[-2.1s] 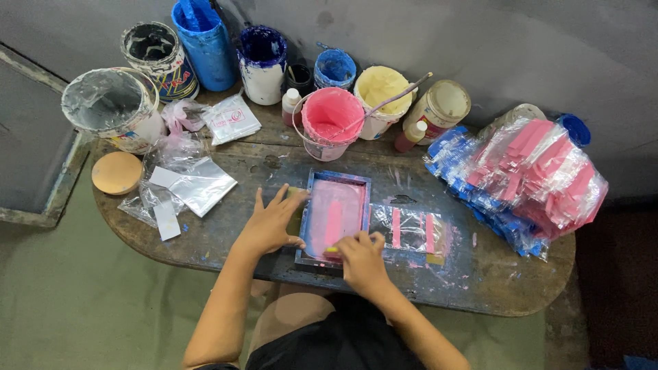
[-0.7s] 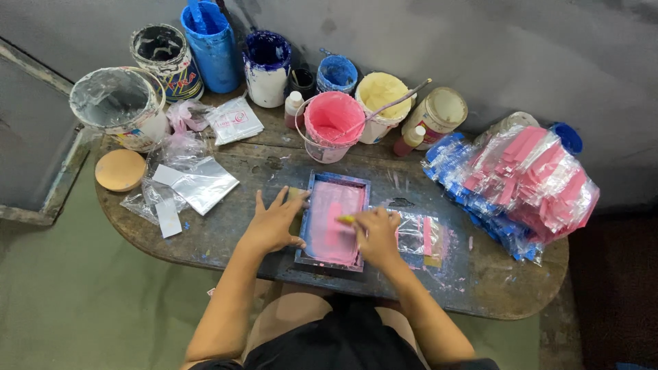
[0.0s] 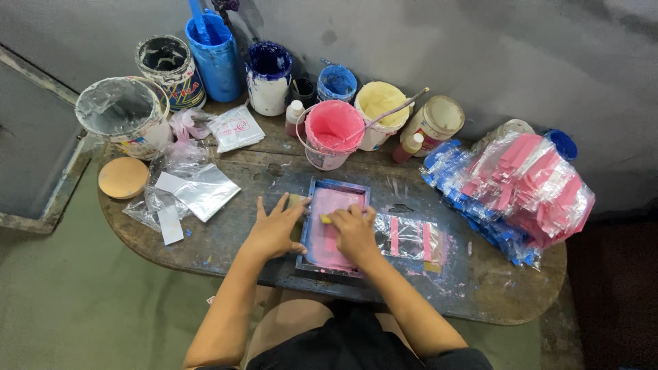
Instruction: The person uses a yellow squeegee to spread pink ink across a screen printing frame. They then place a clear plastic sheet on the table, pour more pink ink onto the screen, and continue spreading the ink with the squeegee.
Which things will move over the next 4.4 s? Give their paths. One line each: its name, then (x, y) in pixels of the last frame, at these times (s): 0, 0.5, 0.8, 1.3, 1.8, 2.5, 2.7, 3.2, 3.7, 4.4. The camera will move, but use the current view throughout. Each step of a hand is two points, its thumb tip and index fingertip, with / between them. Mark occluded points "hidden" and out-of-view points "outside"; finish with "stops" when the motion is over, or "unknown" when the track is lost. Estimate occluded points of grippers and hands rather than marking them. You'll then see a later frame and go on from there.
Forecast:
yellow squeegee: (327, 219) (329, 256) (348, 201) (339, 223) (339, 240) (318, 220) (316, 242) (337, 263) (349, 195) (338, 262)
left hand: (307, 255)/(309, 205) (307, 253)/(314, 202) (302, 243)/(319, 186) (303, 239)/(320, 183) (305, 237)/(321, 184) (306, 240)/(315, 183) stops
right hand: (340, 227)/(330, 219) (339, 257)/(331, 254) (354, 207)/(350, 204) (348, 228)/(340, 221) (347, 243)/(343, 242) (327, 224)/(320, 218) (326, 244)/(318, 238) (343, 265)/(337, 257) (355, 201)/(351, 196) (344, 264)/(338, 260)

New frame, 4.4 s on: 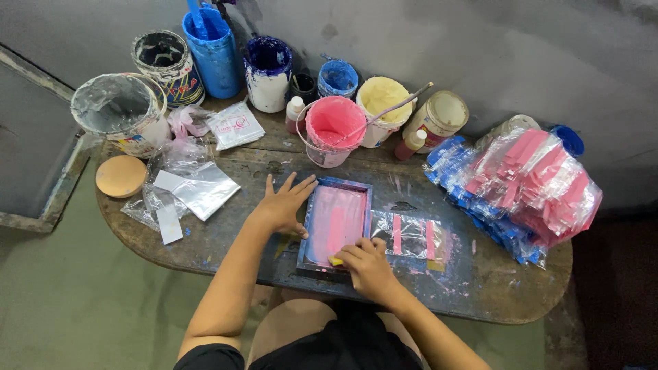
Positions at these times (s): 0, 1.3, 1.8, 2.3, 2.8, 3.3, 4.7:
yellow squeegee: (337, 261) (343, 260) (346, 192) (346, 223) (345, 252) (342, 190) (352, 203)
left hand: (308, 239)/(315, 185) (301, 237)/(309, 195) (302, 258)/(304, 221) (305, 272)/(305, 227) (306, 269)/(307, 226) (318, 233)/(307, 224) (312, 229)/(307, 214)
right hand: (343, 263)/(337, 259) (352, 261)/(345, 258) (355, 198)/(351, 194) (357, 227)/(349, 223) (354, 256)/(351, 254) (348, 196)/(346, 194) (359, 206)/(354, 205)

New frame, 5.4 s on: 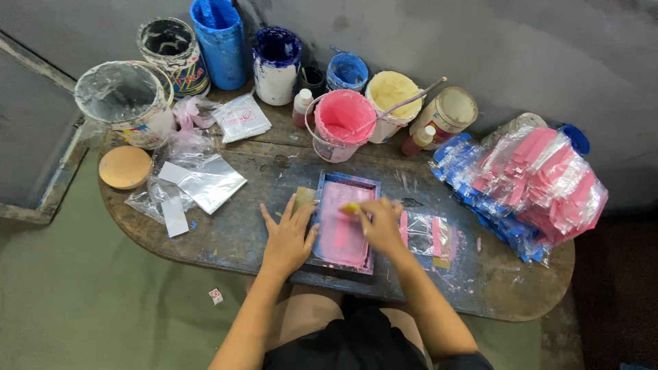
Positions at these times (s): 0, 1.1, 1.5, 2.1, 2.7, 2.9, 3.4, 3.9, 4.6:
yellow squeegee: (351, 209) (345, 227) (345, 202) (360, 214) (357, 239) (353, 256) (360, 195) (287, 159) (287, 159)
clear plastic sheet with pink stripes: (418, 233) (418, 233) (418, 233) (418, 233) (418, 233) (418, 233) (418, 233) (418, 233) (394, 236)
left hand: (318, 226)/(316, 210) (310, 223)/(317, 207) (317, 225)/(317, 208) (324, 229)/(316, 209) (319, 228)/(317, 209) (319, 228)/(318, 208) (313, 229)/(311, 214) (317, 235)/(301, 231) (312, 227)/(302, 229)
right hand: (355, 214)/(353, 212) (352, 234)/(349, 235) (354, 208)/(345, 203) (364, 221)/(363, 219) (363, 242)/(355, 239) (359, 262)/(354, 257) (361, 192)/(363, 188) (383, 188)/(383, 179) (439, 244)/(438, 244)

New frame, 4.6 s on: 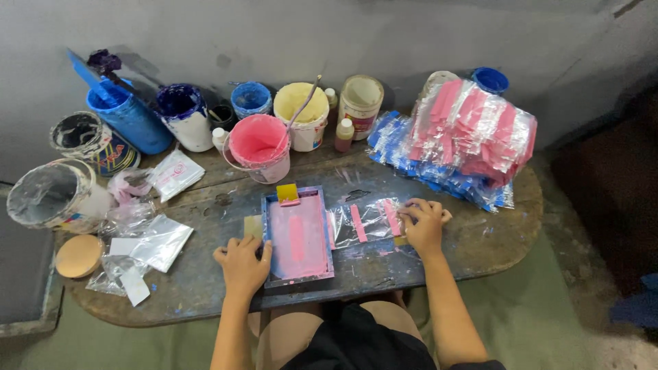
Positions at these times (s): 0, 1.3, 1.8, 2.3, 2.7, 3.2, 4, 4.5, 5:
blue screen printing frame: (298, 236) (252, 237) (237, 235) (231, 234) (230, 226) stops
clear plastic sheet with pink stripes: (359, 223) (345, 223) (343, 223) (342, 224) (344, 224) (346, 224) (420, 189) (504, 122) (472, 112)
left hand: (268, 244)/(263, 250) (221, 247)/(215, 251) (205, 243)/(200, 249) (200, 244)/(194, 248) (203, 237)/(184, 237) (279, 216)/(280, 210) (350, 170)/(347, 164) (442, 78)/(448, 65) (429, 93)/(430, 78)
right hand: (403, 214)/(402, 214) (405, 213)/(406, 209) (409, 210)/(412, 204) (410, 211)/(412, 205) (412, 209)/(412, 205) (401, 199)/(399, 195) (497, 191)/(500, 182) (584, 128)/(588, 117) (567, 144)/(559, 140)

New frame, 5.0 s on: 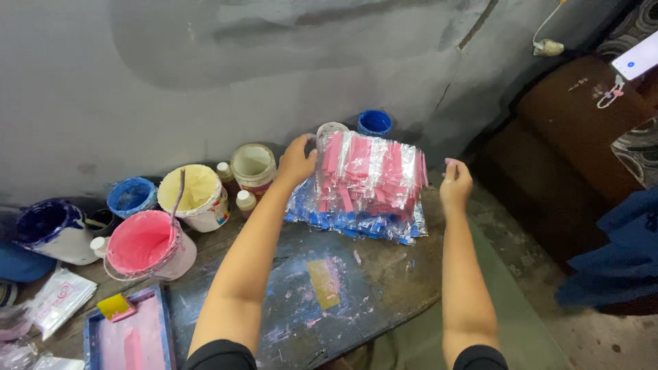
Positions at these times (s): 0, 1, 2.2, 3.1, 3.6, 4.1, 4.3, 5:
clear plastic sheet: hidden hidden outside (74, 329) (202, 294) (273, 280) (284, 284) (277, 283)
left hand: (316, 151)/(315, 137) (98, 350)/(72, 340) outside outside (100, 354)/(100, 337) (69, 358)/(22, 353) (70, 363)/(27, 361) (264, 321)/(258, 299)
right hand: (453, 162)/(446, 160) (158, 326)/(139, 320) outside (108, 279)/(103, 278) (256, 253)/(252, 253) (306, 278)/(303, 278) (314, 282)/(312, 280) (309, 283)/(309, 271)

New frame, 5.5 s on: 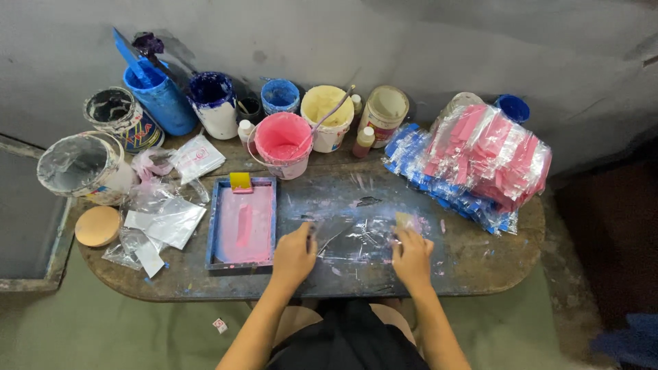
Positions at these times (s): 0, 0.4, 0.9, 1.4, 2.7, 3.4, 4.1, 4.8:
clear plastic sheet: (355, 239) (363, 239) (368, 241) (348, 217) (339, 241) stops
left hand: (311, 242)/(312, 229) (326, 248)/(327, 232) (331, 240)/(331, 234) (283, 232)/(287, 232) (304, 259)/(302, 248) (309, 261)/(307, 237) (308, 263)/(301, 235) (309, 264)/(298, 235)
right hand: (392, 243)/(393, 234) (413, 228)/(414, 220) (407, 229)/(405, 214) (418, 231)/(412, 228) (391, 247)/(385, 243) (389, 251)/(385, 240) (396, 243)/(395, 227) (393, 245)/(394, 223)

